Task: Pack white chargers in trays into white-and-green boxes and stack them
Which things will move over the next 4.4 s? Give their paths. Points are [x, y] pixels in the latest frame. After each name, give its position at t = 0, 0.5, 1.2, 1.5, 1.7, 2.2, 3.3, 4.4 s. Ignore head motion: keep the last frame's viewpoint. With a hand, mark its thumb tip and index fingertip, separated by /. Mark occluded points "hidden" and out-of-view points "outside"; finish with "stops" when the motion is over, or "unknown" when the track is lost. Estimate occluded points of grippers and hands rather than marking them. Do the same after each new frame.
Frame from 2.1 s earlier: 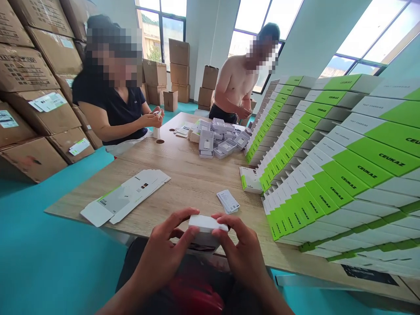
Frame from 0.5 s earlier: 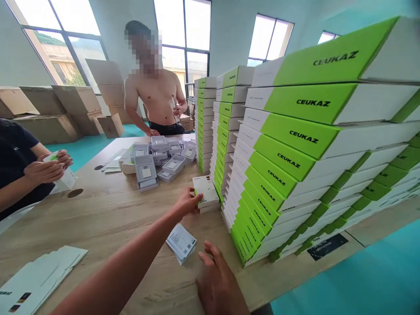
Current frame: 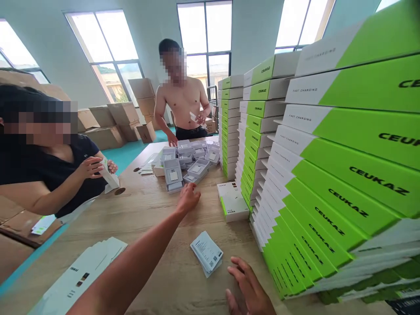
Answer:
white-and-green charger box: [82, 276] [82, 276] [81, 289] outside outside outside [156, 310] outside
plastic tray with white charger: [173, 171] [173, 184] stops
left hand: [201, 190]/[198, 186] [172, 215]/[175, 203] outside/[62, 278] outside outside outside/[131, 314] outside outside
right hand: [233, 288]/[228, 272] [230, 294]/[225, 277] outside/[161, 305] [93, 302]/outside outside outside outside outside

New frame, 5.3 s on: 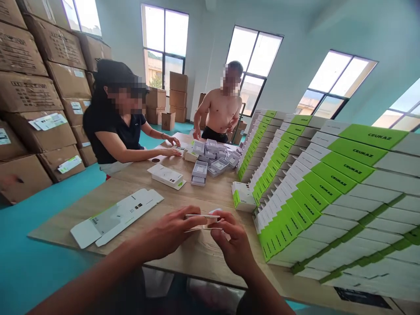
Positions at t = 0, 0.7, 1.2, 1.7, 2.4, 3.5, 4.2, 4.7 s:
white-and-green charger box: [203, 222] [203, 227] [202, 226] [202, 220] [202, 221] [190, 195] [197, 197] [195, 192]
left hand: [194, 226]/[209, 224] [192, 235]/[198, 235] [193, 235]/[199, 226] [188, 224]/[193, 213] [191, 224]/[192, 208] [193, 198]/[190, 189] stops
right hand: [211, 230]/[206, 232] [212, 225]/[211, 220] [213, 227]/[209, 226] [209, 226]/[210, 214] [210, 225]/[210, 214] [224, 223]/[226, 213] [218, 203]/[220, 216] [212, 218]/[218, 203]

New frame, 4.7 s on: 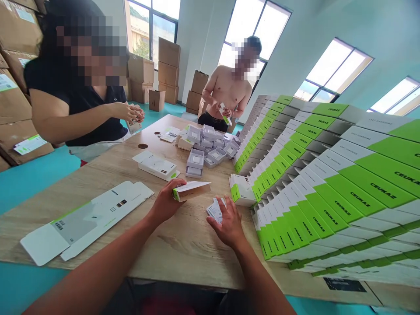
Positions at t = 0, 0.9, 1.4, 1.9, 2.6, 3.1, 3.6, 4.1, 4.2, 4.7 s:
white-and-green charger box: [192, 190] [181, 187] [185, 182] [198, 194] [202, 210] [208, 261] [210, 270] [213, 272] [213, 272] [214, 250]
plastic tray with white charger: [196, 158] [193, 159] [195, 164] [229, 213] [216, 213] [221, 271] hidden hidden hidden hidden
stack of instruction leaflets: [216, 210] [241, 220] stops
left hand: [187, 196]/[186, 186] [179, 187]/[175, 176] [178, 185]/[177, 174] [191, 199]/[199, 190] [210, 232]/[207, 211] [195, 279]/[204, 267] [203, 286]/[204, 294] [201, 290]/[213, 283] [199, 294]/[212, 283] [202, 238]/[198, 227]
right hand: [210, 217]/[216, 200] [201, 162]/[189, 156] [204, 176]/[200, 157] [221, 226]/[232, 196] [233, 242]/[250, 197] [230, 280]/[223, 269] [230, 288]/[232, 289] [234, 298]/[231, 288] [235, 298]/[232, 290] [253, 306]/[250, 295]

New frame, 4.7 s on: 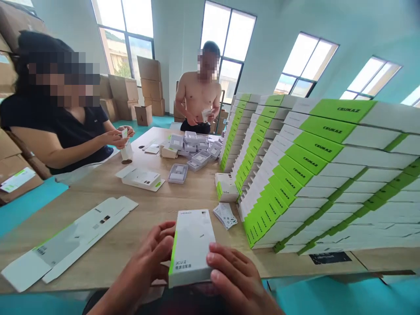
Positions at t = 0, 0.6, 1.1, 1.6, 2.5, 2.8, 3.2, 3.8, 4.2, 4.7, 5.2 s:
white-and-green charger box: [192, 245] [229, 181] stops
white-and-green charger box: [141, 179] [141, 179] [141, 179] [141, 179] [154, 182] [162, 199] [152, 234] [154, 230] [143, 229] [144, 229] [164, 227]
plastic tray with white charger: [178, 173] [178, 173] [193, 180] [183, 216] [198, 199] [201, 205] [201, 205] [201, 205] [199, 206] [183, 237] [168, 227]
white instruction leaflet: hidden hidden hidden hidden hidden hidden [225, 211] [180, 239] hidden hidden hidden
left hand: [170, 234]/[174, 226] [212, 174]/[208, 169] [194, 182]/[191, 178] [178, 195]/[191, 206] [169, 180]/[168, 174] [139, 219]/[167, 196] [131, 257]/[155, 216] [150, 265]/[161, 205] [137, 272]/[161, 219] [131, 272]/[152, 210] [155, 268]/[172, 212]
right hand: [218, 286]/[208, 274] [221, 250]/[216, 242] [221, 239]/[216, 236] [203, 223]/[190, 196] [192, 209]/[205, 202] [203, 225]/[202, 220] [226, 214]/[228, 219] [185, 230]/[186, 239] [204, 215]/[194, 194] [199, 241]/[172, 227] [171, 245]/[186, 192]

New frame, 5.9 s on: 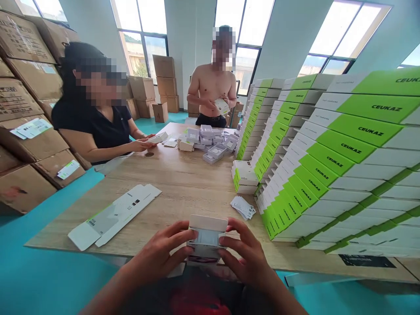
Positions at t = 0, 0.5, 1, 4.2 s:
white-and-green charger box: [207, 239] [207, 243] [208, 246] [243, 173]
white-and-green charger box: [157, 138] [157, 138] [157, 138] [177, 211]
left hand: [186, 247]/[197, 237] [192, 247]/[193, 243] [188, 250]/[200, 244] [181, 189]/[179, 188]
right hand: [223, 249]/[219, 243] [213, 249]/[213, 246] [216, 258]/[215, 252] [239, 207]/[238, 207]

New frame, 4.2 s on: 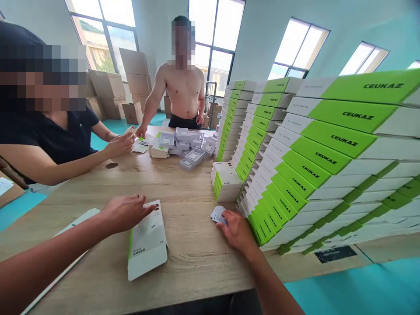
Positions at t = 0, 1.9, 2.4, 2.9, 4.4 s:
white-and-green charger box: [147, 236] [134, 208] hidden hidden [153, 236]
plastic tray with white charger: [193, 158] [193, 158] [190, 163] [179, 165] [203, 256]
left hand: [150, 209]/[148, 207] [151, 236]/[149, 194] unknown
right hand: [220, 220]/[219, 219] [151, 217]/[145, 218] [182, 156]/[182, 152] [182, 174]/[168, 158] [212, 299]/[209, 232]

